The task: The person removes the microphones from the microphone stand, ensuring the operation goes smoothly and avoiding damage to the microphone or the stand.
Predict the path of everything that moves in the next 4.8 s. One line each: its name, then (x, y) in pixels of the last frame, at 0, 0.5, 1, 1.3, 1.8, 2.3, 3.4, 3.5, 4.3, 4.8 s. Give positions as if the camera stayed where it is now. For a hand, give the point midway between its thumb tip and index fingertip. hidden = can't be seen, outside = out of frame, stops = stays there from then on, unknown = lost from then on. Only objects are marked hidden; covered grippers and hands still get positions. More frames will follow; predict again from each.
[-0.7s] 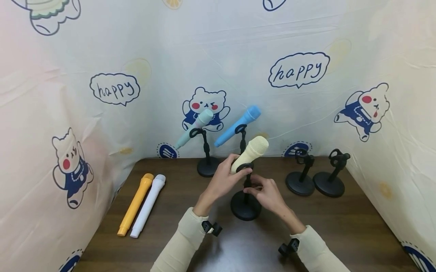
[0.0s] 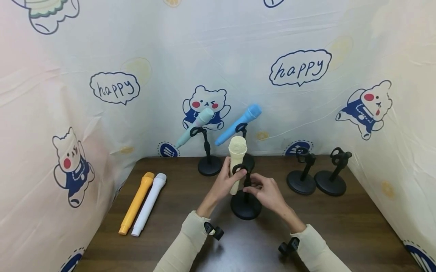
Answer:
cream toy microphone: (236, 164) (234, 166) (235, 165) (235, 166) (235, 167) (235, 166) (235, 164) (235, 163) (234, 159) (234, 155)
left hand: (237, 165) (234, 162) (235, 162) (231, 161) (233, 156) (233, 155) (232, 151) (232, 150) (231, 145) (230, 140)

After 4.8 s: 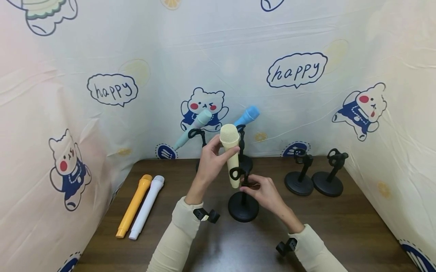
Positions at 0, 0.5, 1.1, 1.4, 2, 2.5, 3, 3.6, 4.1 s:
cream toy microphone: (232, 156) (232, 153) (231, 149) (231, 147) (225, 137) (213, 133) (199, 136) (185, 150) (177, 161)
left hand: (229, 141) (228, 138) (227, 133) (226, 131) (217, 120) (203, 116) (188, 115) (178, 128) (178, 143)

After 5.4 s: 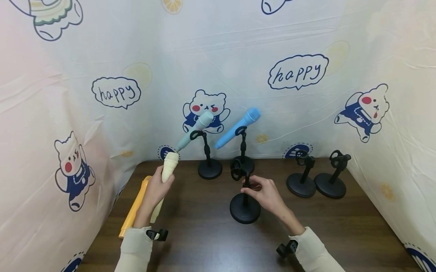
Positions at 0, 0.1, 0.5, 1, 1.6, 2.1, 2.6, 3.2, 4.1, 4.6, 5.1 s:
cream toy microphone: (163, 185) (163, 187) (162, 194) (162, 199) (162, 203) (162, 204) (162, 203) (160, 208) stops
left hand: (162, 170) (162, 173) (159, 182) (158, 191) (161, 195) (160, 194) (159, 194) (180, 180) (231, 166) stops

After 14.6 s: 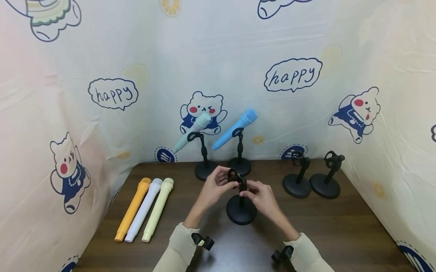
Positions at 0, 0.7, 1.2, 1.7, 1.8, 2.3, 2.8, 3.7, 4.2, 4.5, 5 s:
black microphone stand: (243, 197) (243, 195) (252, 186) (260, 180) (261, 179) (267, 175) (270, 174) stops
left hand: (228, 177) (231, 173) (229, 164) (226, 156) (225, 154) (219, 142) (217, 134) (226, 126) (229, 131) stops
right hand: (233, 189) (237, 187) (247, 177) (255, 171) (257, 170) (263, 166) (268, 163) stops

